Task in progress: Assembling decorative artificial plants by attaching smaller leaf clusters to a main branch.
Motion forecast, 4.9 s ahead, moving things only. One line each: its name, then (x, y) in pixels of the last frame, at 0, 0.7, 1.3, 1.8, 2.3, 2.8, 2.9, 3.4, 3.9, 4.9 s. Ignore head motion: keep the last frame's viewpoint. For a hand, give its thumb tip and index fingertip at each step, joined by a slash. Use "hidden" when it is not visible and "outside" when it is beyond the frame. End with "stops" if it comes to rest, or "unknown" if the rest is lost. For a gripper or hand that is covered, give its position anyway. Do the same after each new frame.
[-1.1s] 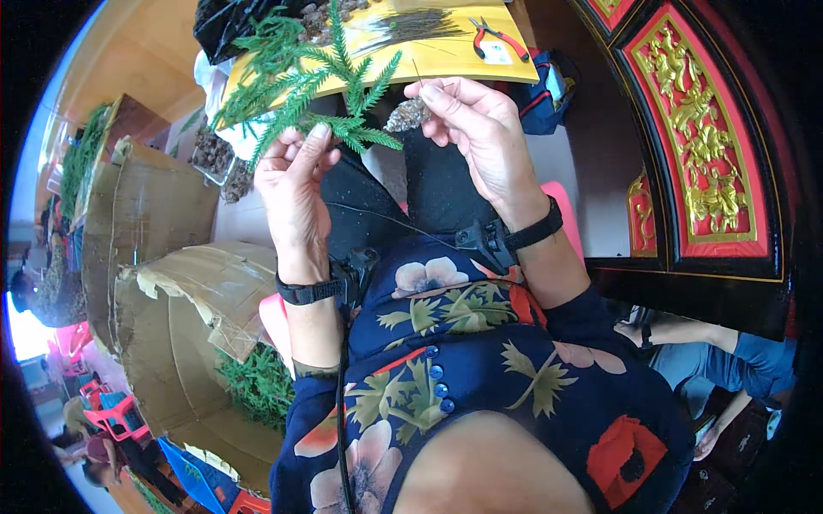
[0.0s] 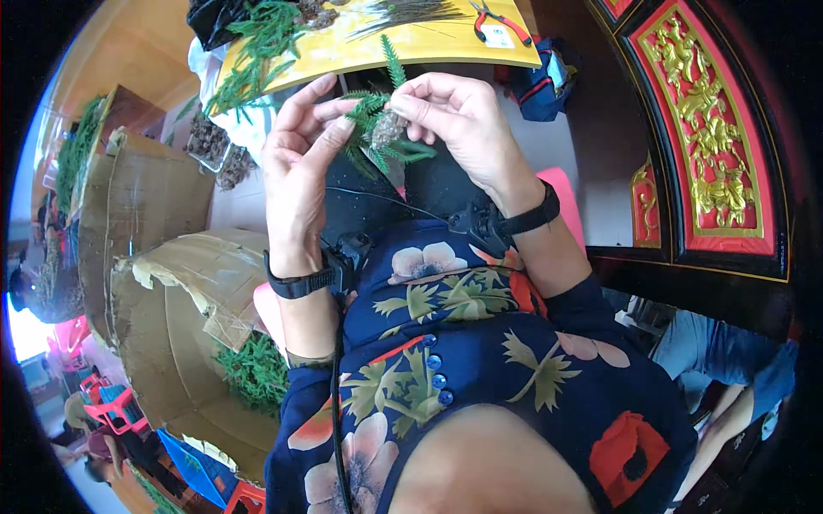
green artificial pine sprig: (375, 116) (356, 101) (368, 85) (362, 85) (337, 100) (321, 111) (314, 112) (296, 106) (296, 106) (266, 106)
small frosted pine cone on wire: (388, 128) (364, 144) (367, 149) (368, 149) (406, 98) (423, 86) (422, 86) (421, 85) (414, 89) (410, 94)
left hand: (348, 115)/(341, 85) (336, 120)/(331, 100) (321, 113)/(338, 93) (312, 107)/(336, 88) (283, 116)/(301, 104) (277, 121)/(290, 115) (275, 121)/(287, 115) (273, 120)/(286, 113) (278, 127)/(292, 121) (277, 127)/(292, 115)
right hand: (398, 107)/(390, 104) (381, 126)/(371, 118) (376, 127)/(372, 120) (376, 128)/(374, 125) (432, 69)/(406, 77) (459, 57)/(420, 55) (456, 58)/(419, 56) (456, 60)/(421, 60) (445, 64)/(418, 63) (438, 70)/(413, 70)

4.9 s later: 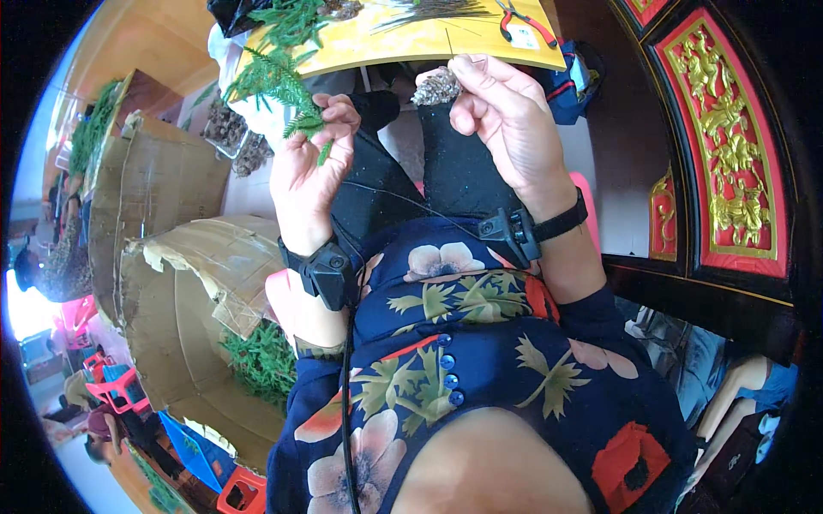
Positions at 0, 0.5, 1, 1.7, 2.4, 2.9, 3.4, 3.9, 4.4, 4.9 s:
green artificial pine sprig: (288, 93) (285, 91) (350, 98) (387, 92) (392, 94) (393, 96) (390, 93) (392, 89) (386, 88) (382, 92)
small frosted pine cone on wire: (437, 87) (437, 87) (427, 103) (417, 127) hidden hidden (412, 114) (410, 111) (407, 108) (400, 114)
left hand: (299, 114)/(314, 103) (301, 109)/(315, 97) (324, 103)/(320, 98) (347, 98)/(361, 86) (355, 101)/(369, 90) (363, 98)/(375, 90) (363, 106)/(376, 96) (374, 105)/(382, 89) (387, 107)/(384, 97) (384, 107)/(382, 99)
right hand: (467, 66)/(441, 64) (465, 64)/(440, 61) (451, 79)/(433, 76) (427, 98)/(434, 92) (422, 102)/(431, 100) (419, 97)/(425, 95) (409, 118)/(411, 97) (412, 110)/(411, 95) (404, 113)/(405, 75) (400, 99)/(393, 77)

